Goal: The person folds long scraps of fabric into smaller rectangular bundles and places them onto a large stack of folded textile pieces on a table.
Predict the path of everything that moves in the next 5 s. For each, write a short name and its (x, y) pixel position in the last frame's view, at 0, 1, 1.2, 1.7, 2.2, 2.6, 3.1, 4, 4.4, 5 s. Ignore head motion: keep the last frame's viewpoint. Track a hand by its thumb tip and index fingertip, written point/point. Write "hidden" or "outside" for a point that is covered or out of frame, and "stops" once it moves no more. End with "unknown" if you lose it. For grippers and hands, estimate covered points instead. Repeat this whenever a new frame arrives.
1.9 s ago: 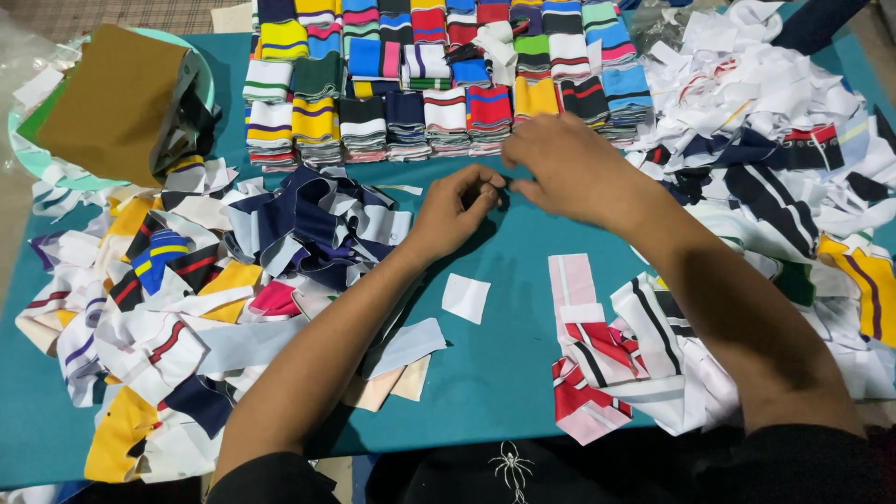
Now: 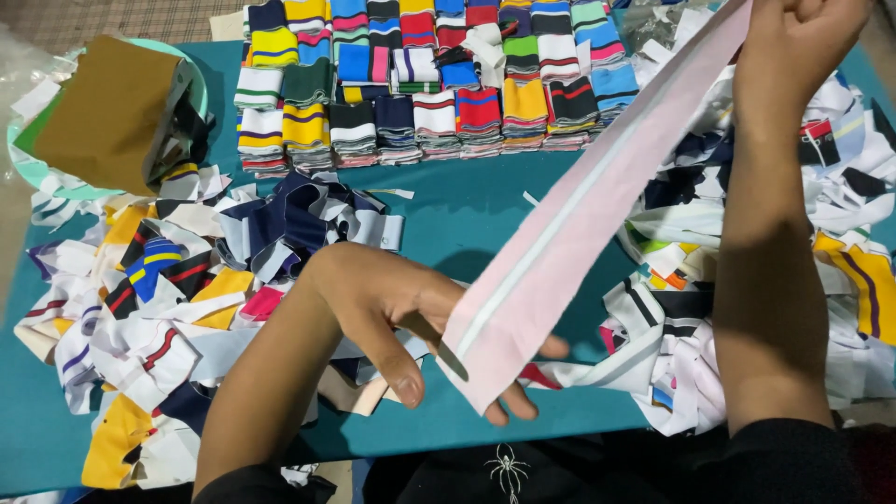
red and pink fabric strip with a white stripe: (595, 196) (581, 124) (610, 168) (576, 223) (527, 272) (504, 272) stops
left hand: (408, 402)/(551, 339) (371, 214)/(439, 132) (429, 287)/(492, 236) (497, 261)/(511, 152) (538, 250)/(538, 213) (487, 182)/(483, 173) (474, 178)/(485, 174) (482, 169)/(487, 176) (485, 173)/(484, 170) (489, 179)/(483, 174)
right hand: outside (834, 60)/(841, 53) (799, 42)/(809, 36) (703, 69)/(702, 58) (539, 158)/(534, 146) (512, 194)/(500, 169) (491, 169)/(489, 174) (488, 175)/(485, 174) (495, 160)/(488, 177) (497, 166)/(492, 173)

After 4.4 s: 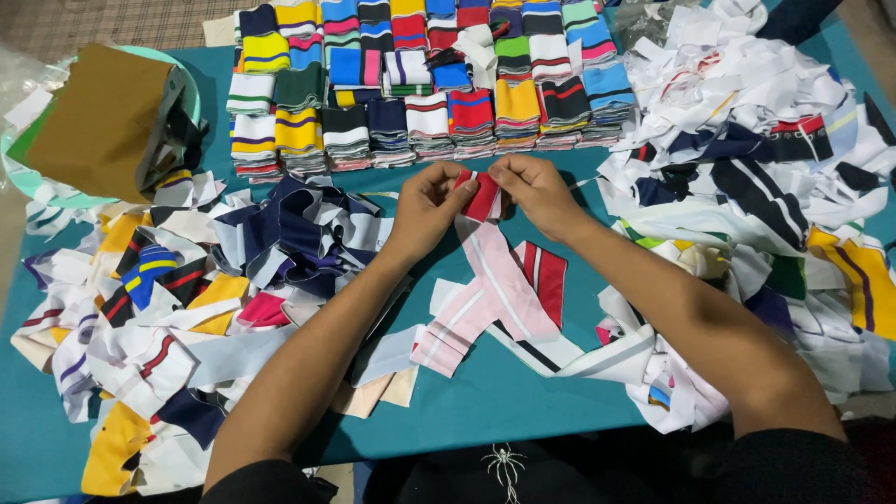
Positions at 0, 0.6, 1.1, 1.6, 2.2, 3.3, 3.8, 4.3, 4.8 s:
left hand: (479, 181)/(479, 177) (483, 187)/(477, 181) (479, 184)/(477, 185) (479, 184)/(478, 182) (476, 176)/(478, 173) (477, 189)/(474, 169) (470, 175)/(469, 169) (482, 188)/(476, 171) (456, 182)/(472, 181)
right hand: (489, 167)/(482, 184) (492, 173)/(486, 180) (488, 180)/(482, 183) (489, 175)/(480, 179) (479, 182)/(476, 178) (491, 178)/(476, 167) (476, 185)/(472, 184) (478, 180)/(474, 175) (489, 178)/(477, 168)

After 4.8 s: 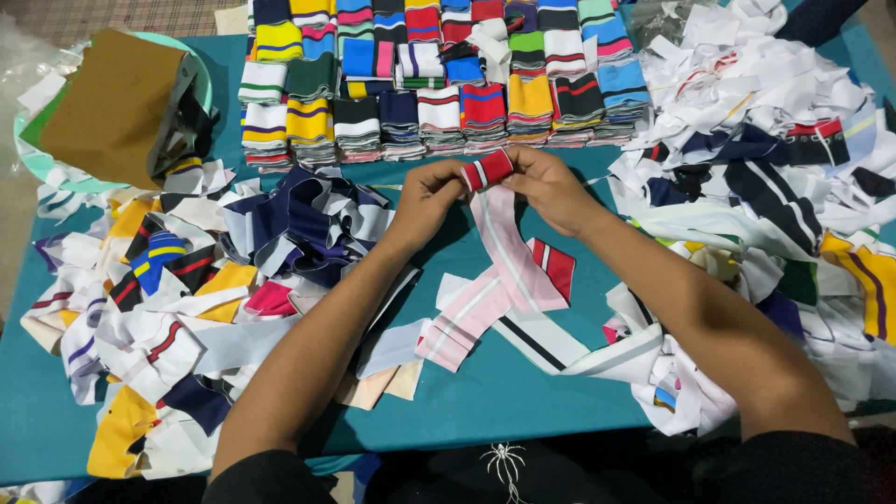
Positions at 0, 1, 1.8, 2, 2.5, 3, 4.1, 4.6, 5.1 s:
left hand: (465, 180)/(481, 179) (489, 181)/(488, 171) (489, 178)/(485, 170) (488, 178)/(487, 172) (478, 180)/(492, 172) (488, 184)/(487, 170) (476, 181)/(487, 176) (485, 185)/(487, 169) (479, 174)/(481, 170)

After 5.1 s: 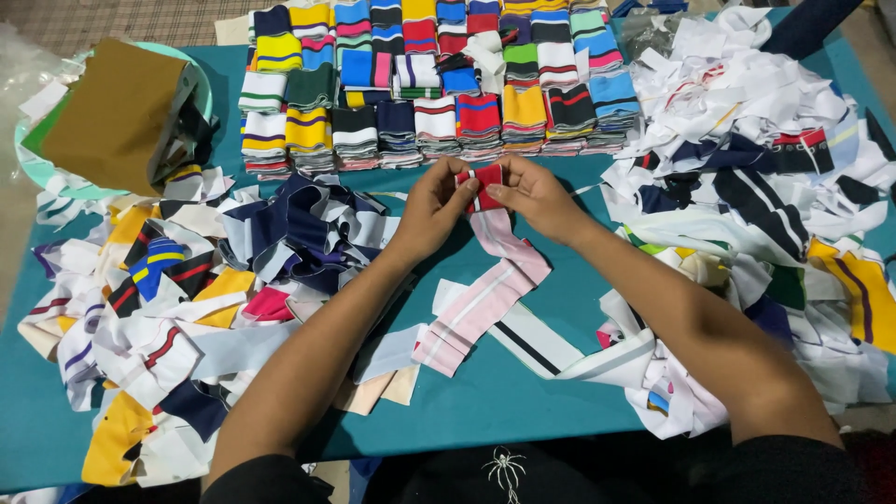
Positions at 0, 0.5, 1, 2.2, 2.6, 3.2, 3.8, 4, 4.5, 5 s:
red and pink fabric strip with a white stripe: (501, 249) (497, 252) (502, 246) (505, 247) (506, 244) (507, 243) (492, 251) (486, 251) (485, 259) (486, 251)
right hand: (484, 190)/(478, 175) (484, 197)/(476, 192) (489, 186)/(480, 174) (488, 181)/(479, 165) (490, 179)/(480, 176) (488, 179)/(480, 166) (506, 175)/(489, 164) (489, 186)/(479, 178) stops

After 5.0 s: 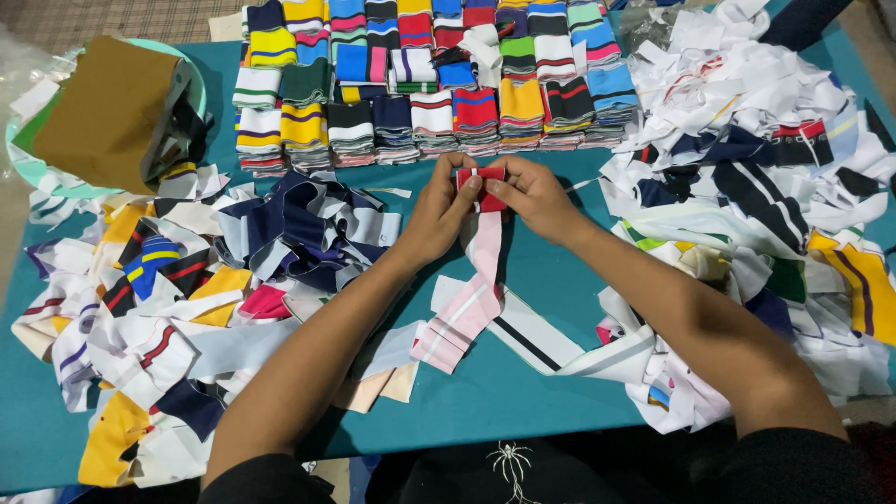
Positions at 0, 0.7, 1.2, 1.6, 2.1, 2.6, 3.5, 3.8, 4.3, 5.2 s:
red and pink fabric strip with a white stripe: (483, 249) (482, 240) (472, 247) (472, 247) (471, 247) (471, 247) (460, 252) (459, 243) stops
left hand: (475, 182)/(479, 172) (470, 177)/(476, 172) (470, 185)/(472, 166) (464, 181)/(478, 164) (467, 176)/(480, 168) (468, 182)/(478, 170) (448, 177)/(472, 174) (472, 184)/(469, 166) (468, 170)/(472, 167) (460, 176)/(471, 168)
right hand: (486, 180)/(477, 180) (483, 181)/(479, 163) (493, 176)/(481, 140) (484, 183)/(475, 148) (483, 183)/(479, 170) (483, 181)/(479, 175) (491, 185)/(479, 180) (495, 175)/(479, 158) (483, 176)/(476, 167) (498, 180)/(480, 170)

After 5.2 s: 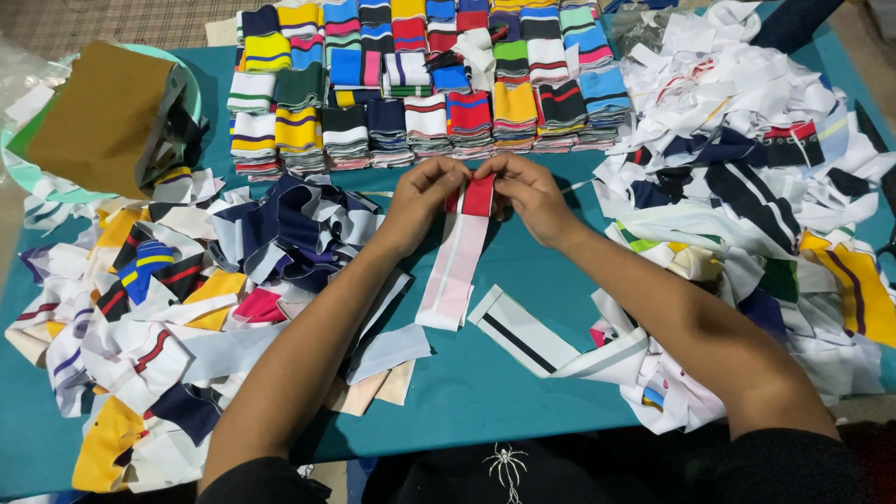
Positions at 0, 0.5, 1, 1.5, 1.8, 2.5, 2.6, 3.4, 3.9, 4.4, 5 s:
red and pink fabric strip with a white stripe: (461, 241) (463, 237) (465, 236) (469, 231) (471, 222) (471, 219) (471, 219) (476, 215) (476, 192) stops
left hand: (458, 178)/(469, 170) (470, 190)/(472, 167) (467, 181)/(472, 178) (472, 184)/(475, 178) (477, 188)/(475, 177) (454, 173)/(469, 172) (465, 183)/(471, 171) (468, 182)/(471, 172) (475, 186)/(473, 169) (449, 175)/(467, 171) (468, 181)/(470, 172)
right hand: (495, 181)/(478, 171) (479, 181)/(473, 173) (476, 186)/(470, 180) (479, 182)/(475, 177) (477, 181)/(470, 166) (491, 179)/(478, 171) (495, 176)/(478, 167) (477, 181)/(472, 178) (474, 180)/(466, 169) (491, 183)/(475, 171) (479, 179)/(476, 168)

